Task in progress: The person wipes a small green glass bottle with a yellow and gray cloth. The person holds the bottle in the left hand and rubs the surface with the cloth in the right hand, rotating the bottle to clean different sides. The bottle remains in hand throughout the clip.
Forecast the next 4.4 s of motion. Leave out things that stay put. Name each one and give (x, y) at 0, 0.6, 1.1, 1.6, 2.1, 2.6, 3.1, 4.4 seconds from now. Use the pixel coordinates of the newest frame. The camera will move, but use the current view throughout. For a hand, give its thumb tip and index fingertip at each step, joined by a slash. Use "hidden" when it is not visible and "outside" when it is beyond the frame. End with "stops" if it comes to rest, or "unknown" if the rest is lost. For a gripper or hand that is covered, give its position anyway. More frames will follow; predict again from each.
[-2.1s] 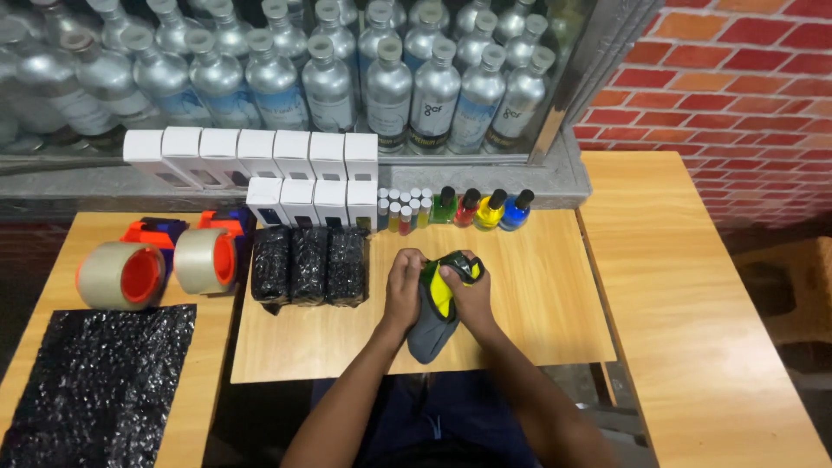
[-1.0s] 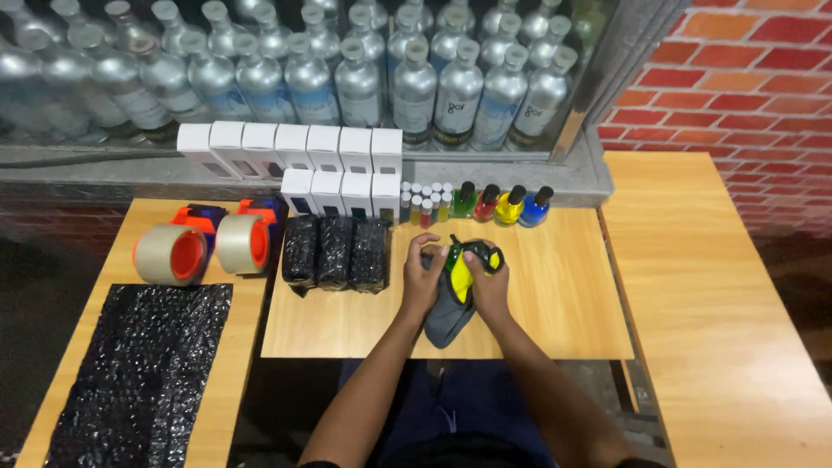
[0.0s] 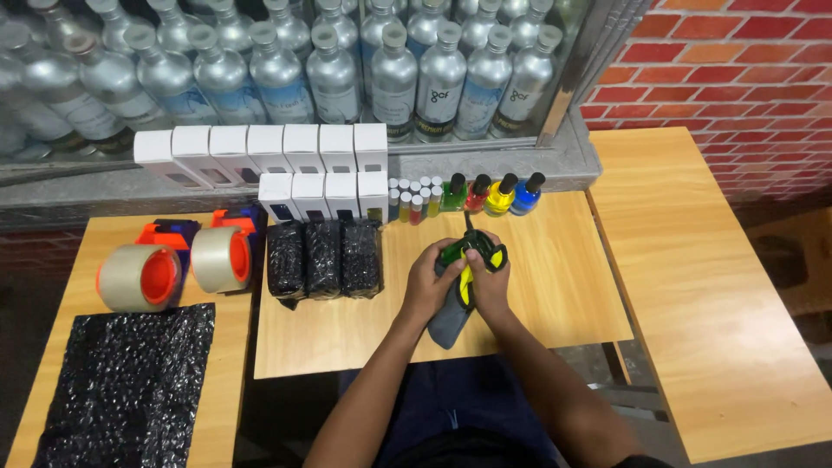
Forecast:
small green glass bottle with black cap: (452, 254) (453, 244) (456, 245) (456, 246) (442, 237) (439, 235) (450, 239) (459, 251)
yellow and gray cloth: (463, 290) (462, 291) (458, 295) (458, 292) (464, 278) (545, 245) (468, 259) (494, 262)
left hand: (465, 260)/(457, 239) (454, 255)/(447, 236) (463, 259)/(448, 228) (464, 263)/(446, 231) (445, 248)/(430, 228) (444, 250)/(426, 227) (459, 265)/(451, 230) (461, 260)/(459, 237)
right hand: (470, 248)/(475, 231) (468, 247)/(467, 253) (453, 253)/(468, 233) (465, 264)/(495, 219) (476, 241)/(483, 227) (582, 219)/(594, 212) (455, 261)/(471, 220) (507, 219)/(499, 228)

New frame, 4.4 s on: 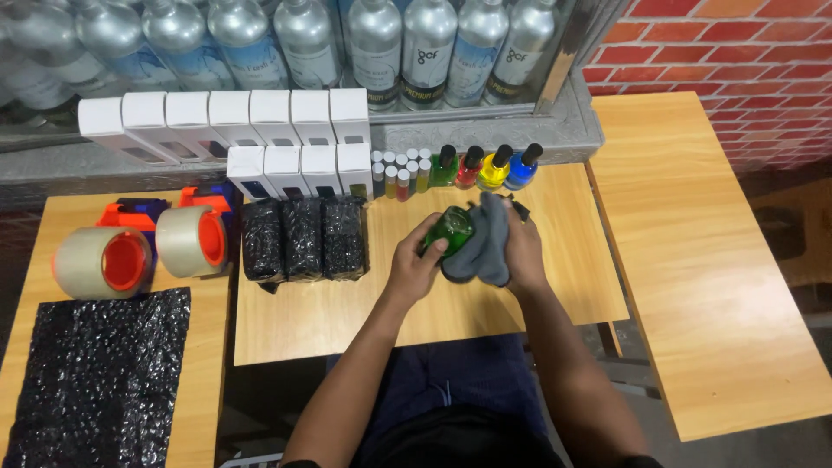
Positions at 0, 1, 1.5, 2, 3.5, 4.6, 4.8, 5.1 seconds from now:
small green glass bottle with black cap: (449, 231) (443, 246) (448, 251) (456, 255) (449, 247) stops
yellow and gray cloth: (485, 243) (474, 258) (483, 258) (491, 264) (463, 272) (461, 242) stops
left hand: (450, 241)/(449, 215) (461, 257)/(439, 230) (470, 269)/(453, 234) (470, 272)/(450, 239) (459, 255)/(440, 222) (462, 265)/(451, 229) (465, 265)/(456, 219) (454, 265)/(454, 218)
right hand: (499, 198)/(491, 206) (467, 223)/(462, 218) (455, 252)/(466, 214) (483, 216)/(479, 243) (463, 232)/(463, 242) (431, 243)/(461, 223) (428, 251)/(457, 230) (429, 254)/(459, 226)

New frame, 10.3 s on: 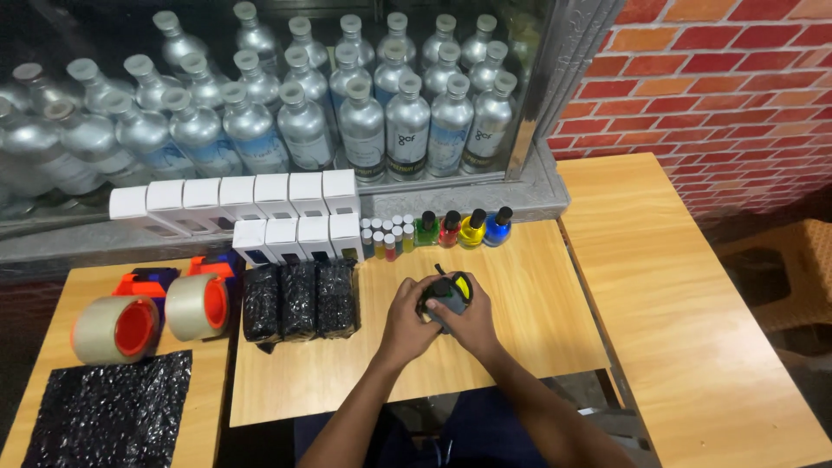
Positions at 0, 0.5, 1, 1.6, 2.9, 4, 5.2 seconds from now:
left hand: (441, 318)/(442, 278) (443, 316)/(441, 277) (441, 312)/(440, 278) (443, 313)/(439, 277) (448, 313)/(440, 275) (441, 311)/(416, 262) (422, 299)/(438, 273)
right hand: (426, 305)/(444, 280) (428, 302)/(446, 278) (429, 302)/(446, 277) (431, 301)/(447, 278) (437, 298)/(448, 278) (456, 284)/(454, 274) (423, 319)/(445, 274)

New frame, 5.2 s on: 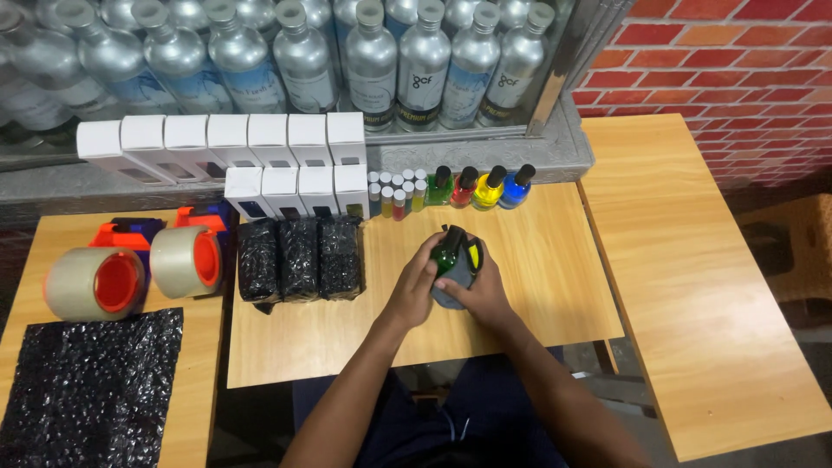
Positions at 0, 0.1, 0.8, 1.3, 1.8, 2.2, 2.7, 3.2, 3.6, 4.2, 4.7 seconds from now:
small green glass bottle with black cap: (446, 255) (445, 255) (426, 251) (424, 261) (421, 272) (423, 253) (427, 272) (445, 270) (450, 258) (426, 251) (425, 273)
yellow and gray cloth: (458, 277) (457, 277) (435, 269) (432, 263) (433, 234) (428, 271) (454, 263) (476, 282) (472, 292) (480, 258) (444, 270)
left hand: (434, 263)/(449, 235) (424, 271)/(451, 233) (398, 256)/(432, 230) (389, 259)/(433, 237) (393, 262)/(439, 248) (385, 261)/(423, 230) (393, 264)/(429, 251) (462, 291)/(434, 234) (453, 279)/(442, 233) (428, 260)/(426, 234) (411, 260)/(442, 250)
right hand: (432, 283)/(456, 237) (431, 285)/(456, 237) (418, 267)/(446, 230) (411, 264)/(436, 226) (427, 227)/(439, 193) (411, 274)/(445, 234) (416, 236)/(432, 236) (456, 240)/(462, 244) (480, 230)/(476, 250) (484, 233)/(500, 203) (424, 247)/(419, 222)

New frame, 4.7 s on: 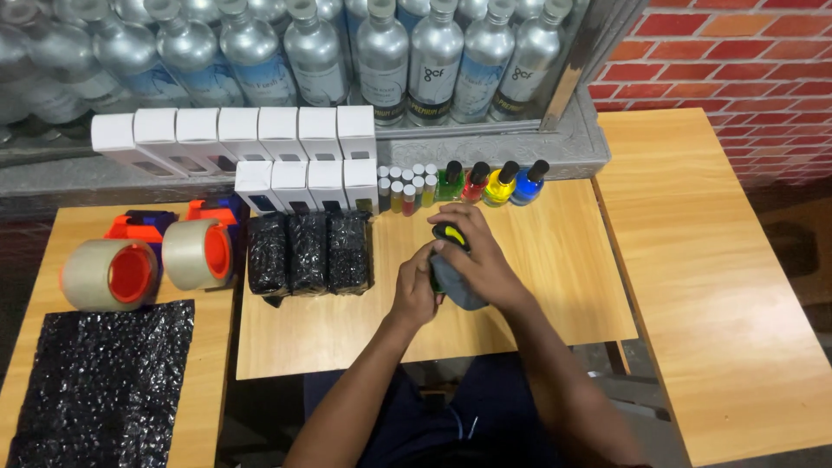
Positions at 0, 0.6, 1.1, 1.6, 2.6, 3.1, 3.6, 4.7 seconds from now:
yellow and gray cloth: (455, 268) (461, 256) (441, 271) (471, 267) (483, 298) (451, 262) (460, 269) (445, 256)
left hand: (421, 258)/(453, 247) (428, 261)/(464, 261) (412, 255)/(450, 261) (402, 259)/(434, 226) (423, 275)/(441, 219) (421, 277)/(435, 216) (431, 283)/(429, 211) (423, 278)/(424, 211)
right hand: (435, 244)/(430, 219) (444, 231)/(451, 204) (414, 289)/(425, 231) (478, 243)/(504, 205) (465, 238)/(467, 277) (431, 257)/(439, 221) (442, 244)/(450, 252) (426, 253)/(430, 241)

